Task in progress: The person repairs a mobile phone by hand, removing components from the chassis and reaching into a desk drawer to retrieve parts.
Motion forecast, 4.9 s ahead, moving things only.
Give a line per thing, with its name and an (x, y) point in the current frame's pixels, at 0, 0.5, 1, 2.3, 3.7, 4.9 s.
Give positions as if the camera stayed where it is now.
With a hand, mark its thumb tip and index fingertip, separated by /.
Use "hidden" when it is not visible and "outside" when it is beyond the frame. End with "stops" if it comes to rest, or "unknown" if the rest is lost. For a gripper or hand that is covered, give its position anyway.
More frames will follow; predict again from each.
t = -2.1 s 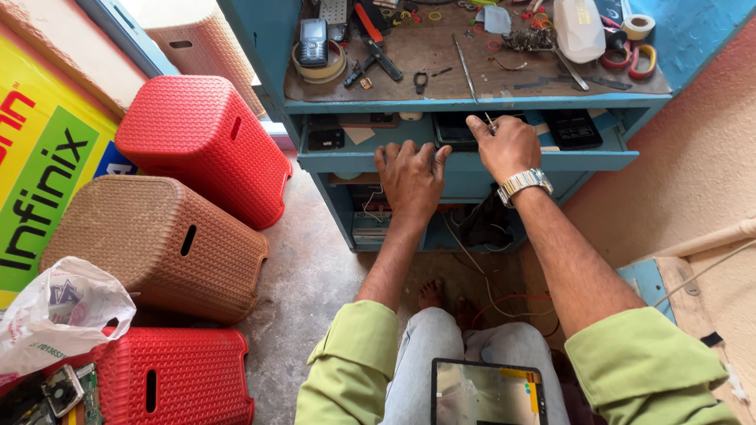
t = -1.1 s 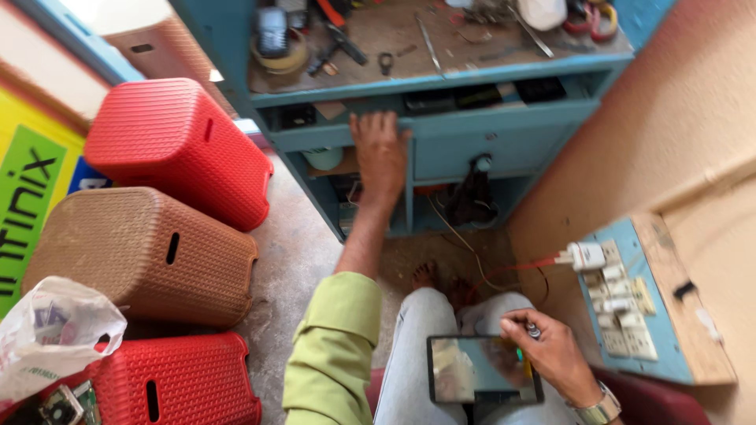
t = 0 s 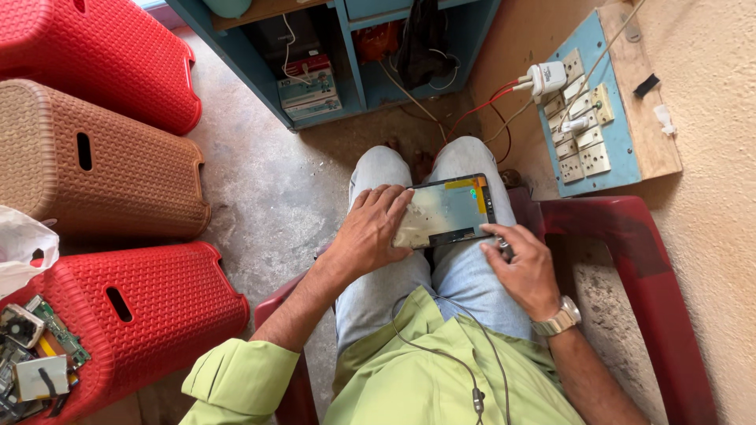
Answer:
small screwdriver: (502, 246) (512, 237) (511, 210) (510, 197) (519, 248) (504, 220)
left hand: (406, 254)/(408, 188) (405, 256)/(409, 186) (401, 250)/(414, 192) (405, 256)/(411, 194) (379, 243)/(378, 214) (405, 257)/(394, 191)
right hand: (483, 248)/(485, 227) (484, 244)/(499, 217) (486, 212)/(494, 196) (485, 191)/(495, 179) (505, 249)/(511, 234) (480, 224)/(496, 206)

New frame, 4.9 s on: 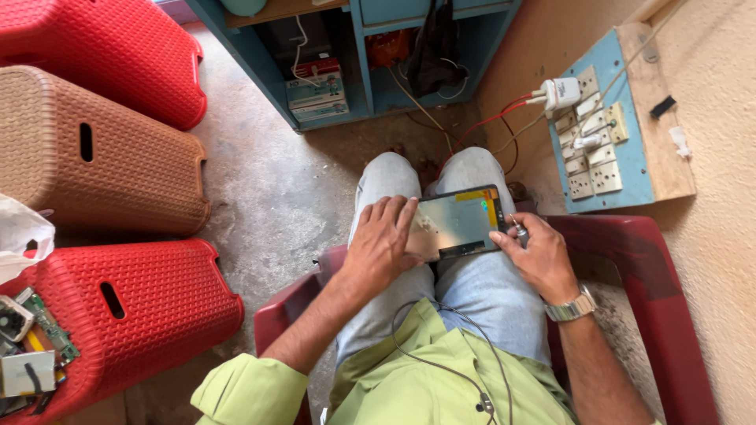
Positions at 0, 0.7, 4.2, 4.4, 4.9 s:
black-framed tablet screen assembly: (451, 224) (458, 239) (466, 265) (456, 245) (452, 240)
small screwdriver: (519, 233) (531, 250) hidden hidden hidden
left hand: (418, 264)/(411, 197) (415, 264)/(401, 216) (422, 263)/(413, 231) (412, 246)/(409, 223) (401, 250)/(401, 220)
right hand: (494, 235)/(510, 218) (502, 255)/(513, 245) outside (470, 3)/outside (454, 224)/(450, 216)

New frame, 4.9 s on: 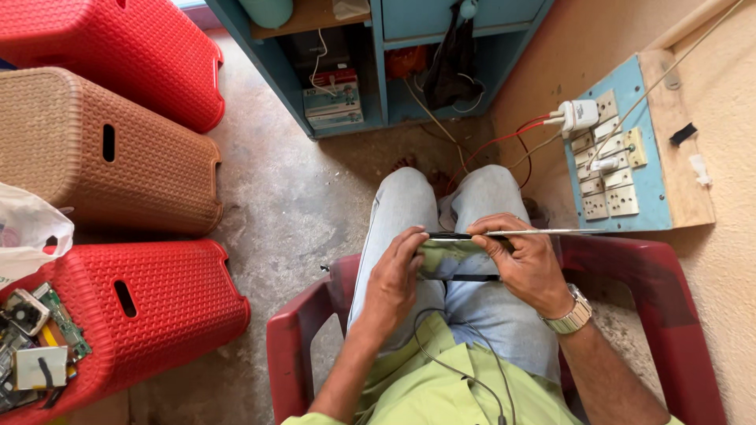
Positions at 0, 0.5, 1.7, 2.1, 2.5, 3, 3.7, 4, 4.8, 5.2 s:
long thin metal pry tool: (537, 233) (535, 239) (537, 288) (549, 278) (581, 260) (620, 274) (598, 255) (605, 224) (571, 234) (571, 240)
left hand: (419, 263)/(421, 233) (413, 270)/(420, 243) (412, 273)/(420, 246) (411, 272)/(419, 246) (408, 273)/(420, 246) (412, 270)/(417, 244) (411, 272)/(418, 246) (412, 270)/(417, 248) (398, 281)/(435, 244) (401, 280)/(435, 244)
right hand: (476, 240)/(472, 232) (471, 249)/(470, 242) (485, 262)/(481, 256) (487, 260)/(486, 254) (508, 254)/(505, 250) (551, 257)/(550, 249) (540, 256)/(538, 247) (541, 251)/(537, 248) (514, 256)/(519, 249) (513, 254)/(514, 249)

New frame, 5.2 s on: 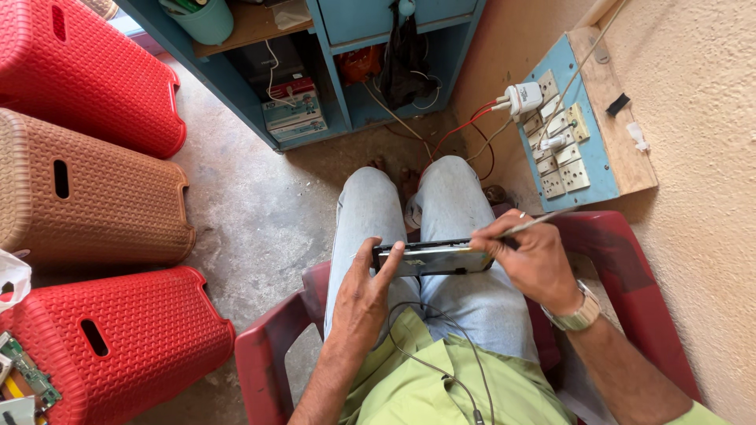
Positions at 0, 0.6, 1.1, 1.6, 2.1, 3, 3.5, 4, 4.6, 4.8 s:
long thin metal pry tool: (527, 224) (537, 219) (501, 267) (475, 255) (480, 226) (473, 261) (466, 230) (455, 235) (426, 291) (447, 272)
left hand: (372, 285)/(400, 244) (372, 284)/(398, 247) (374, 287)/(400, 246) (374, 285)/(399, 246) (393, 273)/(389, 243) (404, 243)/(404, 248) (384, 244)/(406, 248) stops
right hand: (474, 245)/(474, 240) (479, 245)/(479, 240) (462, 271)/(464, 264) (429, 263)/(431, 255) (429, 255)/(430, 248) (431, 272)/(432, 263) (418, 252)/(417, 245) (406, 257)/(408, 249) (400, 289)/(396, 282) (401, 284)/(405, 273)

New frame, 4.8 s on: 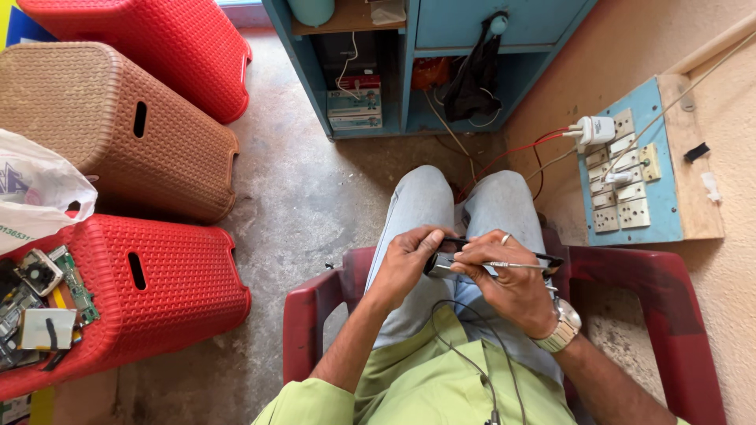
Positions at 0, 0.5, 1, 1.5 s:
long thin metal pry tool: (502, 264) (543, 244) (604, 251) hidden
left hand: (439, 233)/(449, 235) (435, 258)/(447, 243) (435, 250)/(444, 239) (432, 259)/(451, 247)
right hand: (453, 269)/(460, 258) (485, 259)/(485, 252) (583, 259)/(577, 243) (554, 273)/(555, 258)

